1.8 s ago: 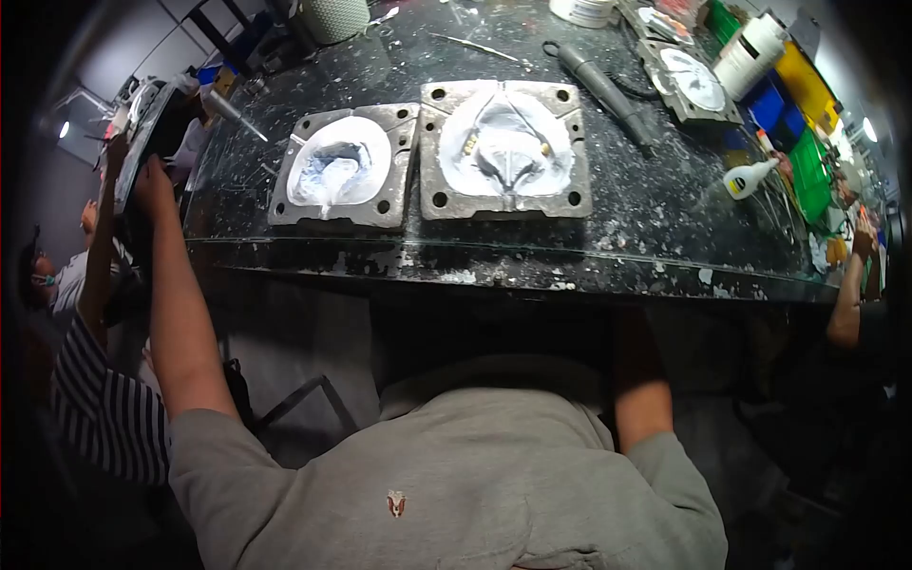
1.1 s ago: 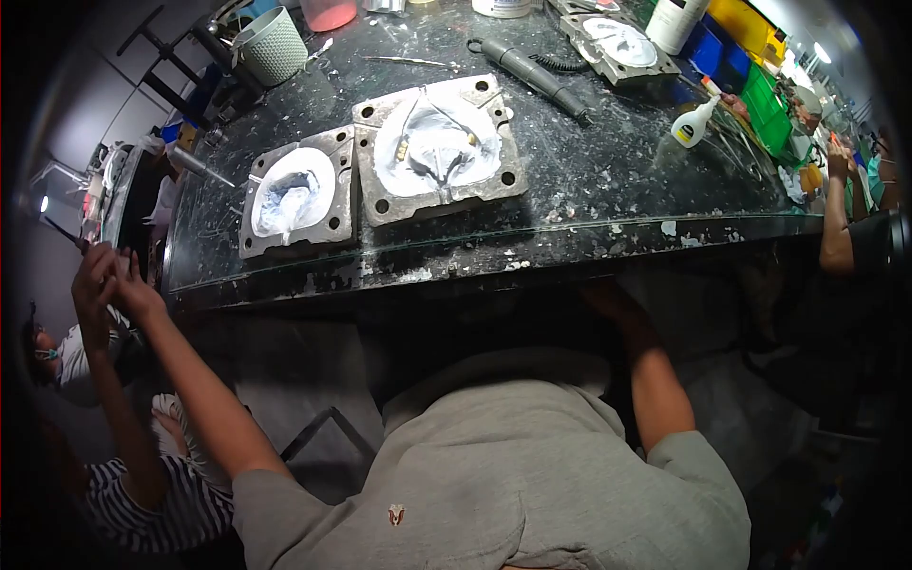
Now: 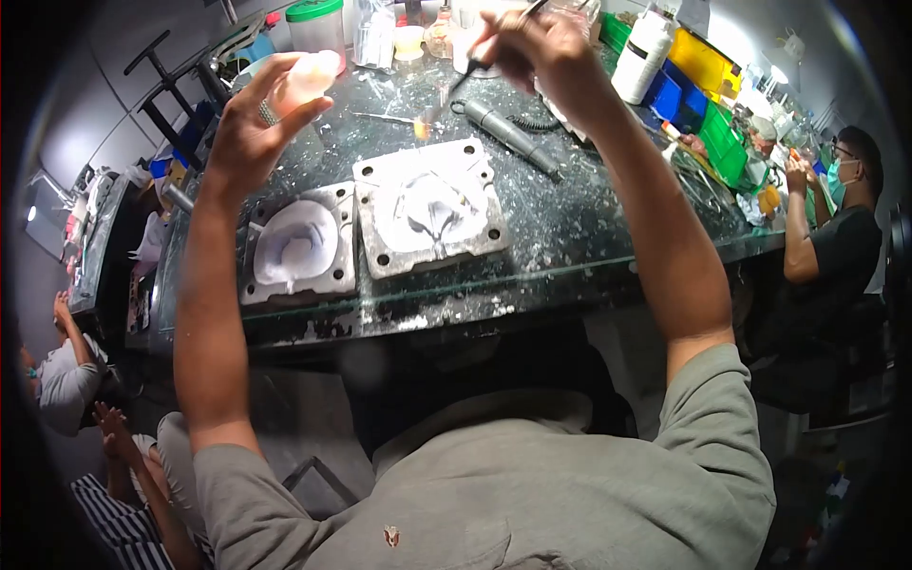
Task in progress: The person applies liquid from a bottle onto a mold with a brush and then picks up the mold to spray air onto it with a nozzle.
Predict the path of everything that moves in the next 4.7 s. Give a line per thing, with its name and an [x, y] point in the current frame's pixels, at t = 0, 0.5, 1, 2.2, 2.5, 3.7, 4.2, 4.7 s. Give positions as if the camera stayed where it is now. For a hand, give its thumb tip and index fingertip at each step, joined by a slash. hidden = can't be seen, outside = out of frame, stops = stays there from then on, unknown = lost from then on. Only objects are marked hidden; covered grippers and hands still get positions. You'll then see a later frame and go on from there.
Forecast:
small translucent bottle of pink liquid: [304, 83] [309, 124] [333, 147] stops
black-handled brush with orange bristles: [479, 63] [481, 115] [474, 125] [463, 122] [454, 141] [440, 115] [429, 114] [439, 116]
left hand: [330, 103]/[316, 61] [333, 136]/[328, 113] [370, 175]/[368, 149] [373, 178]/[370, 150] [371, 181]/[369, 152] stops
right hand: [494, 23]/[475, 44] [447, 112]/[460, 124] [444, 127]/[439, 122] [440, 128]/[430, 123] [436, 133]/[423, 138] [401, 110]/[422, 116] [381, 119]/[429, 135] [395, 118]/[439, 131]

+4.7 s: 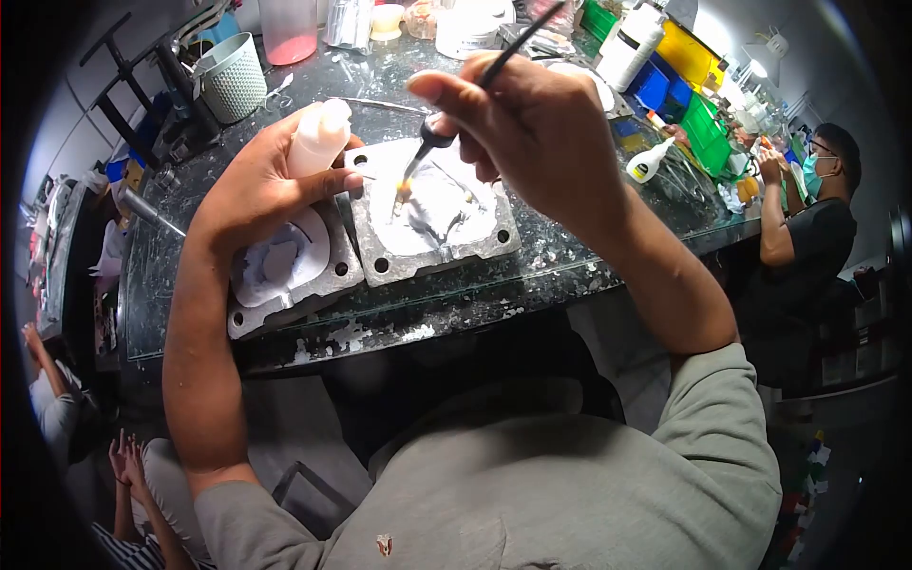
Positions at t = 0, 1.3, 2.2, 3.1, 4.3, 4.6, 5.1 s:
small translucent bottle of pink liquid: [319, 141] [316, 139] [317, 140] [315, 141] [315, 142] [316, 143] [334, 291]
black-handled brush with orange bristles: [463, 103] [509, 106] [522, 124] [517, 117] [579, 172] [593, 160] [615, 184]
left hand: [363, 177]/[353, 146] [364, 174]/[354, 146] [363, 172]/[358, 146] [361, 176]/[358, 141] [361, 178]/[358, 143] [361, 174]/[358, 138] [390, 267]/[350, 231]
right hand: [414, 102]/[457, 120] [478, 115]/[502, 111] [502, 125]/[503, 125] [487, 123]/[518, 128] [553, 172]/[567, 172] [620, 148]/[582, 137] [633, 183]/[608, 162]

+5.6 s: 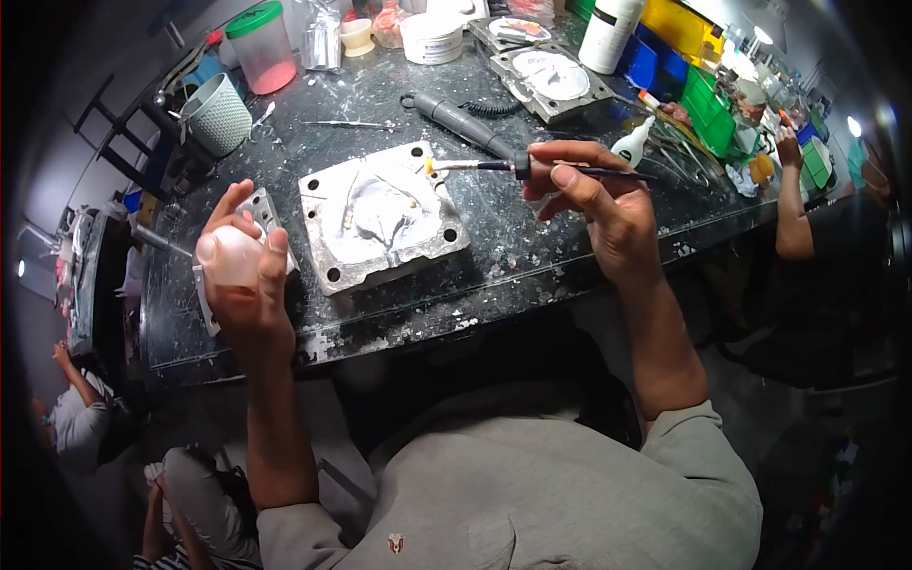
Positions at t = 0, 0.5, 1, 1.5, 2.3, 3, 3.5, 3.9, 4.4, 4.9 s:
small translucent bottle of pink liquid: [239, 259] [276, 248] [279, 221] [288, 226] [334, 210] [314, 100] [349, 125] [345, 137] stops
black-handled brush with orange bristles: [544, 167] [539, 166] [534, 191] [543, 193] [424, 192] [462, 203] [457, 246] [498, 231] [524, 228] [519, 259]
large metal flask half with white dental mold: [382, 215] [384, 212] [385, 224] [390, 223] [386, 225] [386, 225] [386, 225] [386, 225] [396, 222] [398, 226]
left hand: [279, 232]/[254, 222] [357, 282]/[301, 205] [337, 273]/[307, 215] [339, 269]/[324, 181] [339, 229]/[324, 178] [339, 106]/[332, 97] [357, 138]/[340, 117] [372, 208]/[301, 137] [403, 300]/[325, 179] [399, 300]/[317, 182]
right hand: [565, 166]/[539, 146] [555, 154]/[526, 148] [547, 180]/[519, 173] [559, 193]/[529, 188] [422, 174]/[399, 179] [457, 204]/[446, 199] [451, 237]/[435, 237] [492, 226]/[475, 223] [515, 236]/[502, 226] [517, 249]/[508, 241]

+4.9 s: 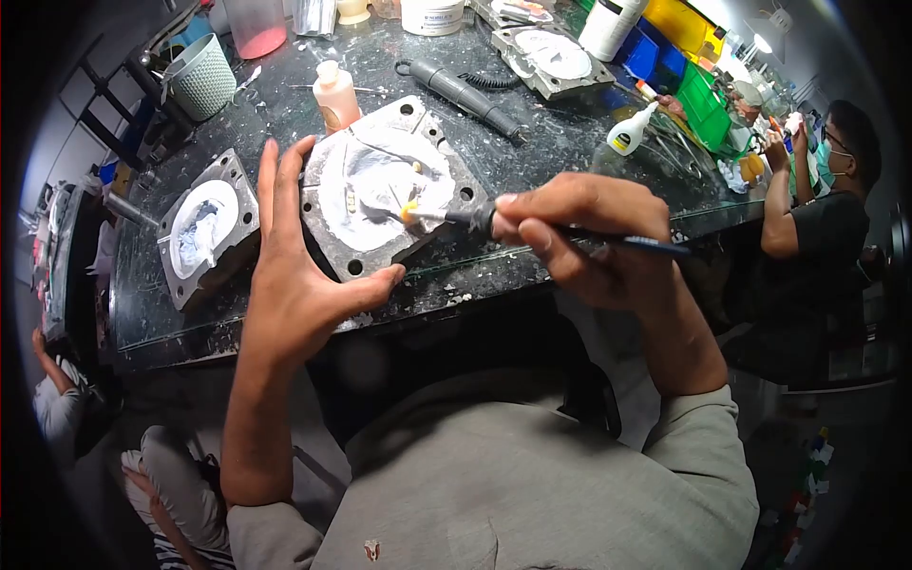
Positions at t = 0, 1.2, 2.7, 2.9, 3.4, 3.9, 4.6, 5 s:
black-handled brush with orange bristles: [530, 225] [460, 161] [219, 161] [218, 154] [220, 173] [228, 199] [228, 163] [228, 206]
large metal flask half with white dental mold: [390, 190] [373, 192] [352, 225] [353, 220] [359, 219] [370, 216] stops
left hand: [388, 272]/[305, 138] [373, 279]/[276, 146] [367, 309]/[220, 174] [366, 305]/[220, 175] [373, 307]/[218, 181] [372, 311]/[226, 187] [373, 312]/[227, 178] [371, 312]/[231, 187]
right hand: [528, 215]/[518, 205] [438, 143]/[421, 147] [171, 197]/[229, 150] [166, 191]/[224, 150] [171, 209]/[207, 171] [179, 231]/[223, 182] [184, 188]/[212, 155] [200, 235]/[201, 189]

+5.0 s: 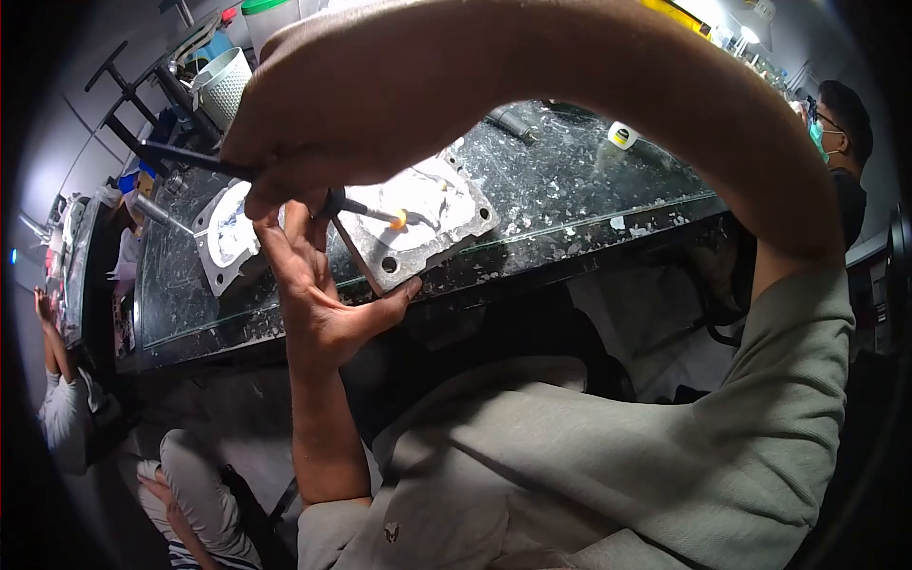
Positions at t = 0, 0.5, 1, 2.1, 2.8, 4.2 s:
black-handled brush with orange bristles: [288, 185] [348, 95] [409, 98] [458, 101] [455, 114] [571, 157]
left hand: [411, 285]/[282, 176] [405, 286]/[296, 154] [399, 277]/[315, 154] [398, 277]/[315, 154] [400, 274]/[322, 155] [369, 183]/[333, 163]
right hand: [263, 208]/[261, 172] [318, 101]/[358, 116] [388, 104]/[411, 112] [434, 113]/[444, 104] [446, 119]/[434, 120] [579, 135]/[547, 152]

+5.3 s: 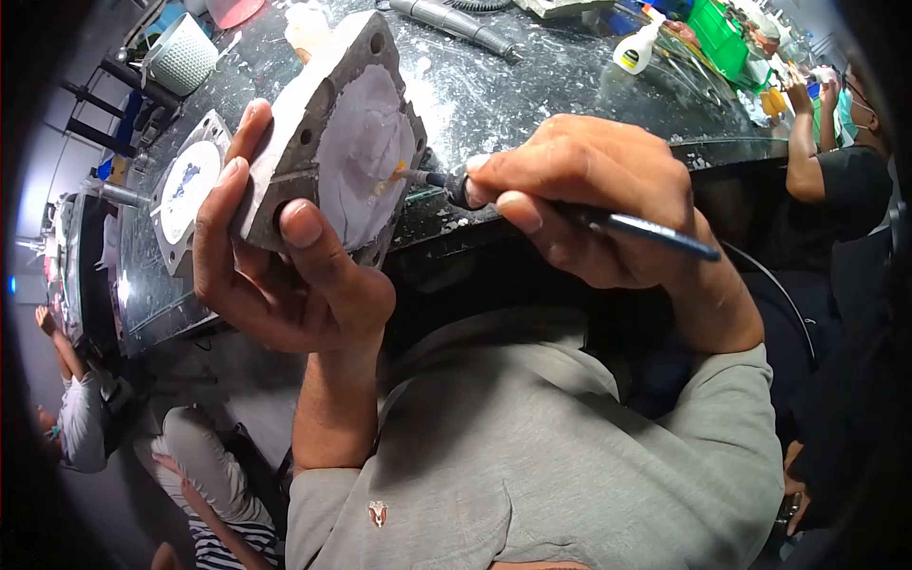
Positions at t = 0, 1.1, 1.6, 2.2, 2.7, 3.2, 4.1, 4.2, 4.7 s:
black-handled brush with orange bristles: [520, 201] [529, 118] [536, 125] [559, 128] [553, 142] [543, 131] [557, 91] [553, 54] outside
large metal flask half with white dental mold: [349, 150] [411, 151] [419, 154] [427, 157] [370, 135] [358, 132] [373, 127] [373, 131] [368, 117]
left hand: [289, 207]/[225, 157] [362, 221]/[267, 185] unknown
right hand: [503, 204]/[488, 173] [516, 127]/[503, 115] [517, 150]/[498, 118] [550, 155]/[515, 134] [545, 155]/[527, 135] [531, 138]/[510, 119] [560, 107]/[524, 61] [572, 63]/[522, 30] outside

